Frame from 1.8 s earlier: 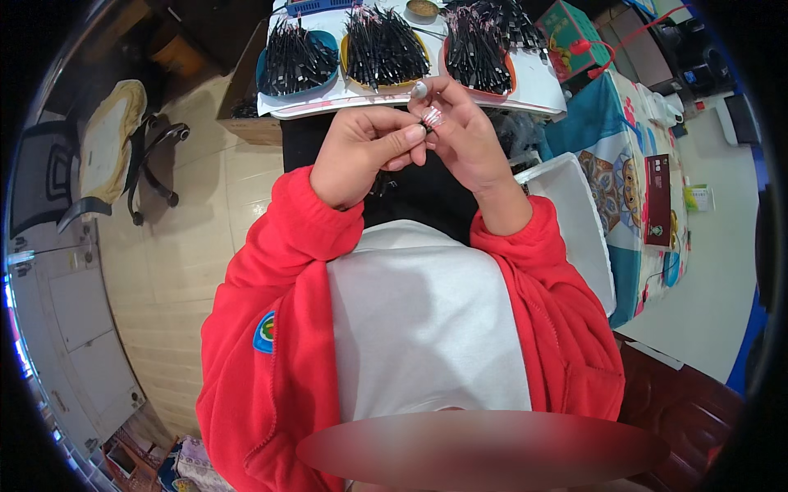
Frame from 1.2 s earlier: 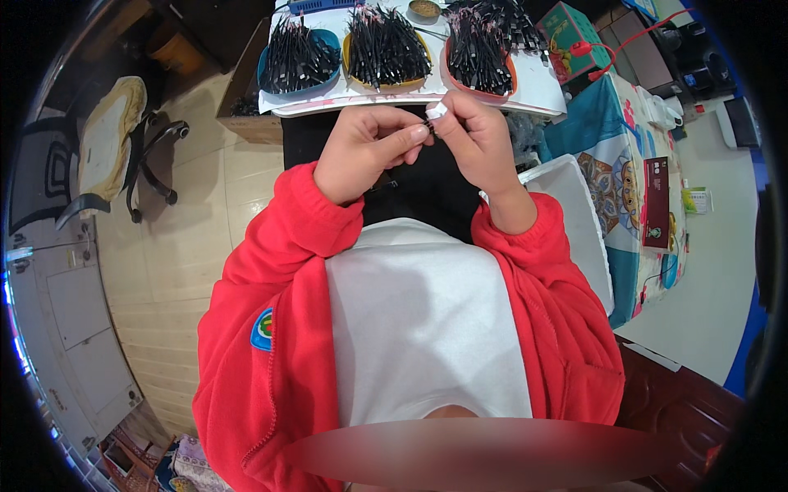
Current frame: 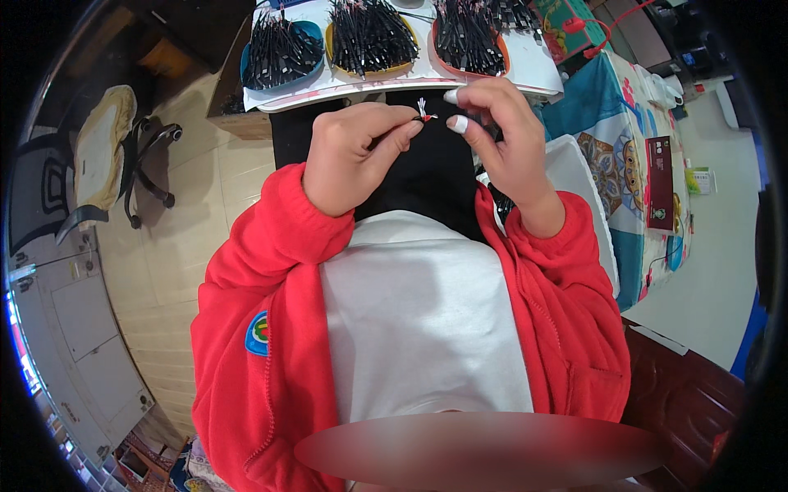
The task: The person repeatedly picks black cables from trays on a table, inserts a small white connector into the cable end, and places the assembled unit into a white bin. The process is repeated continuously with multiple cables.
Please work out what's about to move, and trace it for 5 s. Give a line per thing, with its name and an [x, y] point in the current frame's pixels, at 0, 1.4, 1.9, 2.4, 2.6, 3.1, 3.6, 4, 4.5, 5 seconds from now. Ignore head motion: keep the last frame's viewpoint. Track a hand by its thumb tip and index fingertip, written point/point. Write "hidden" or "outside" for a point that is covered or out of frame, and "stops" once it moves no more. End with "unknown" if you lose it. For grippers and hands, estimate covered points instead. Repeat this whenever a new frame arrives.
bundle of black cables: [420, 118] [412, 149] [403, 138] [412, 140] [413, 143] [412, 139] [431, 111] [436, 44] [387, 11] [380, 23]
left hand: [410, 128]/[414, 120] [404, 154]/[417, 150] [391, 140]/[406, 132] [404, 146]/[412, 138] [403, 142]/[414, 135] [401, 140]/[412, 134] [418, 115]/[431, 108] [430, 44]/[442, 44] outside [398, 1]/[397, 3]
right hand: [455, 124]/[457, 103] [436, 149]/[433, 135] [430, 145]/[436, 120] [440, 135]/[436, 121] [436, 147]/[438, 129] [443, 136]/[440, 117] [447, 109]/[445, 102] [454, 45]/[450, 36] [426, 60]/[419, 54] [429, 62]/[419, 58]

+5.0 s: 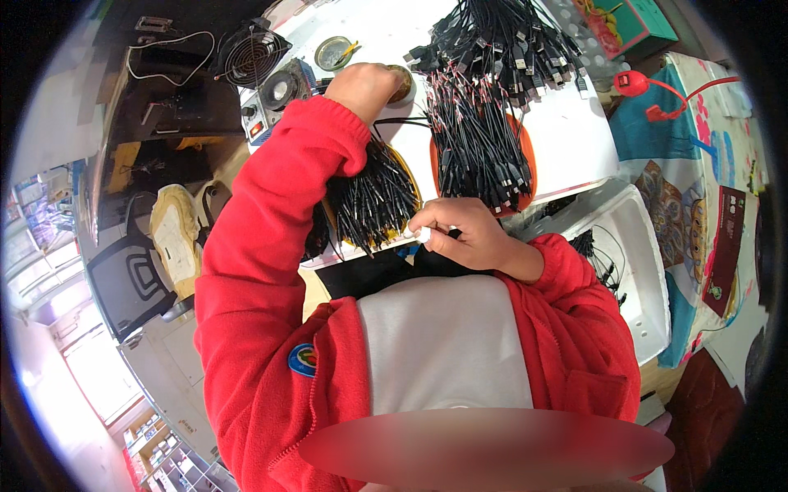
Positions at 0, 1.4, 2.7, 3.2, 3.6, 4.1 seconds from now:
bundle of black cables: [376, 129] [279, 91] [619, 431] [568, 265] [570, 263] hidden
left hand: [385, 86]/[386, 84] [270, 91]/[274, 88] [232, 271]/[223, 229] [264, 216]/[259, 209] [283, 179]/[274, 185] [275, 173]/[273, 172]
right hand: [427, 235]/[416, 230] [405, 254]/[400, 244] [679, 451]/[675, 438] [570, 252]/[571, 258] [572, 240]/[582, 243] [392, 176]/[406, 171]

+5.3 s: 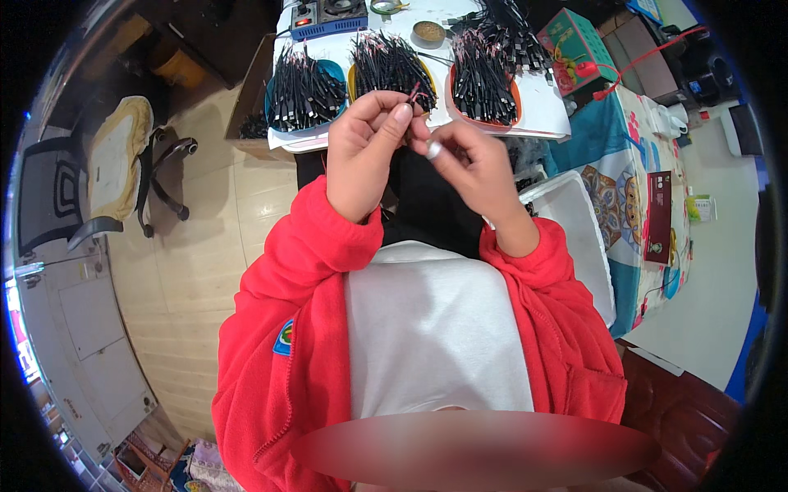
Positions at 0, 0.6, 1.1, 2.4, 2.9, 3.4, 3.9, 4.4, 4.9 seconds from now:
bundle of black cables: [412, 108] [431, 128] [432, 128] [437, 147] [435, 143] [436, 148] [436, 138] [438, 138] [427, 133]
left hand: [403, 109]/[416, 106] [424, 131]/[433, 127] [420, 128]/[433, 124] [426, 144]/[441, 154] [423, 144]/[437, 148] [424, 144]/[441, 148] [430, 147]/[437, 143] [432, 141]/[441, 137] [420, 135]/[430, 133]
right hand: [429, 152]/[431, 140] [462, 119]/[470, 110] [448, 123]/[447, 113] [456, 137]/[445, 128] [448, 141]/[448, 132] [455, 141]/[444, 132] [475, 111]/[467, 98] [499, 52]/[504, 56] [496, 35]/[500, 33]

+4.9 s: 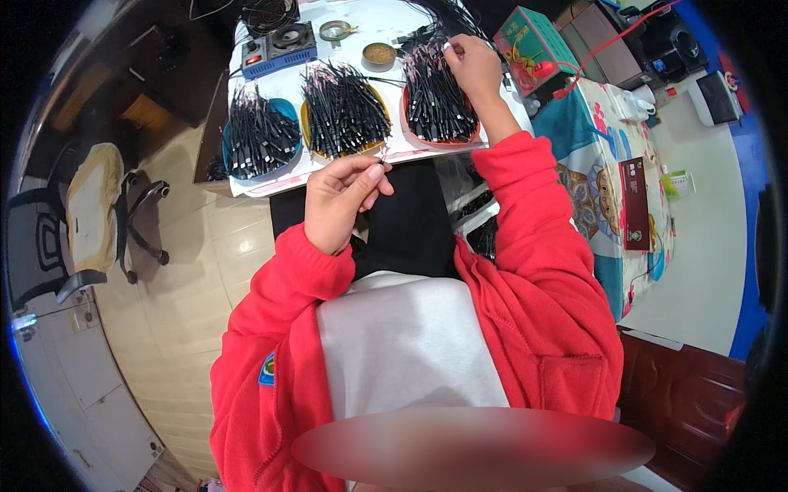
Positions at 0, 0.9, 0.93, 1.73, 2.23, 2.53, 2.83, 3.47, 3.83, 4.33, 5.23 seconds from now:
bundle of black cables: [382, 166] [374, 151] [374, 153] [395, 168] [402, 178] [406, 184] [390, 165] [363, 147] [352, 139] [397, 248] [394, 194]
long black USB cable: hidden hidden hidden hidden hidden hidden hidden outside [365, 164] [395, 185] hidden
left hand: [375, 169]/[385, 165] [368, 150]/[378, 141] [369, 152]/[379, 143] [386, 175]/[400, 169] [392, 182]/[406, 182] [402, 191]/[413, 193] [390, 172]/[399, 178] [361, 152]/[375, 157] [339, 95]/[359, 93] [389, 253]/[400, 256] [390, 202]/[404, 199]
right hand: [447, 47]/[452, 45] [383, 178]/[381, 163] [382, 181]/[380, 166] [410, 165]/[412, 154] [418, 168]/[403, 163] [420, 164]/[406, 164] [447, 53]/[445, 53] outside/[504, 7] [394, 202]/[400, 195] [420, 162]/[403, 149] [428, 178]/[421, 164]

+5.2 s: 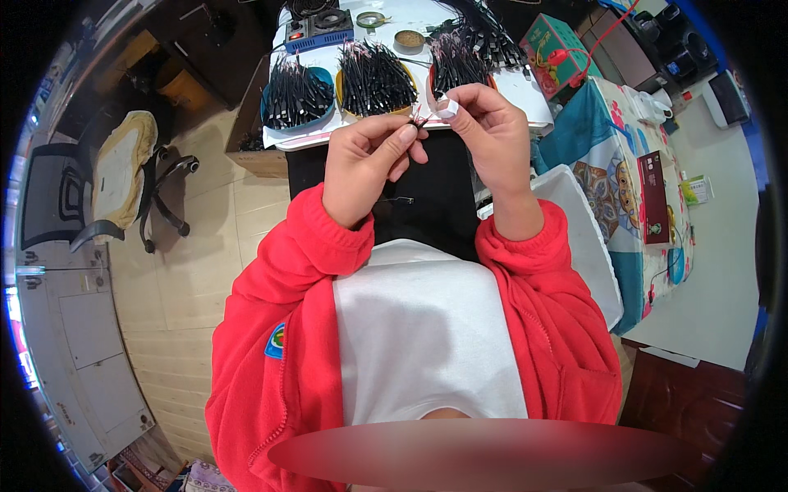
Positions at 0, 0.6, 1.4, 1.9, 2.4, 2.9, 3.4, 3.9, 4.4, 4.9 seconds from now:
bundle of black cables: [415, 124] [416, 128] [432, 151] [429, 148] [426, 159] [435, 171] [427, 164] [429, 170] [427, 178] [419, 191]
left hand: [411, 130]/[424, 133] [410, 133]/[424, 132] [420, 155]/[437, 155] [425, 153]/[431, 156] [417, 161]/[425, 170] [426, 173]/[430, 180] [417, 172]/[419, 167] [414, 183]/[422, 171] [413, 185]/[417, 177] [408, 192]/[417, 187]
right hand: [446, 109]/[440, 101] [447, 115]/[435, 108] [442, 137]/[427, 135] [438, 140]/[452, 143] [468, 154]/[466, 123] [453, 170]/[456, 156] [453, 169]/[454, 151] [440, 170]/[433, 179] [438, 187]/[441, 169] [446, 184]/[444, 174]

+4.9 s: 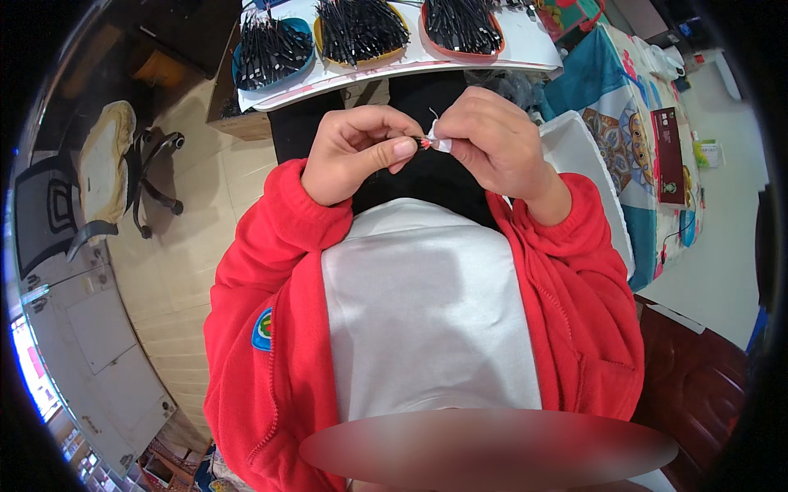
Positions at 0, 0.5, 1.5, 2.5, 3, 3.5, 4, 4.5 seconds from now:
bundle of black cables: [419, 143] [407, 141] [420, 150] [437, 89] [411, 23] outside [362, 14] [359, 11]
left hand: [406, 145]/[416, 139] [395, 139]/[411, 134] [404, 152]/[412, 141] [418, 79]/[442, 88] [399, 26]/[412, 24] outside outside outside
right hand: [450, 133]/[448, 121] [439, 146]/[436, 123] [440, 147]/[427, 145] [456, 89]/[466, 73] [431, 23]/[431, 15] [441, 9]/[433, 12] [433, 36]/[428, 33] [428, 41]/[425, 39]

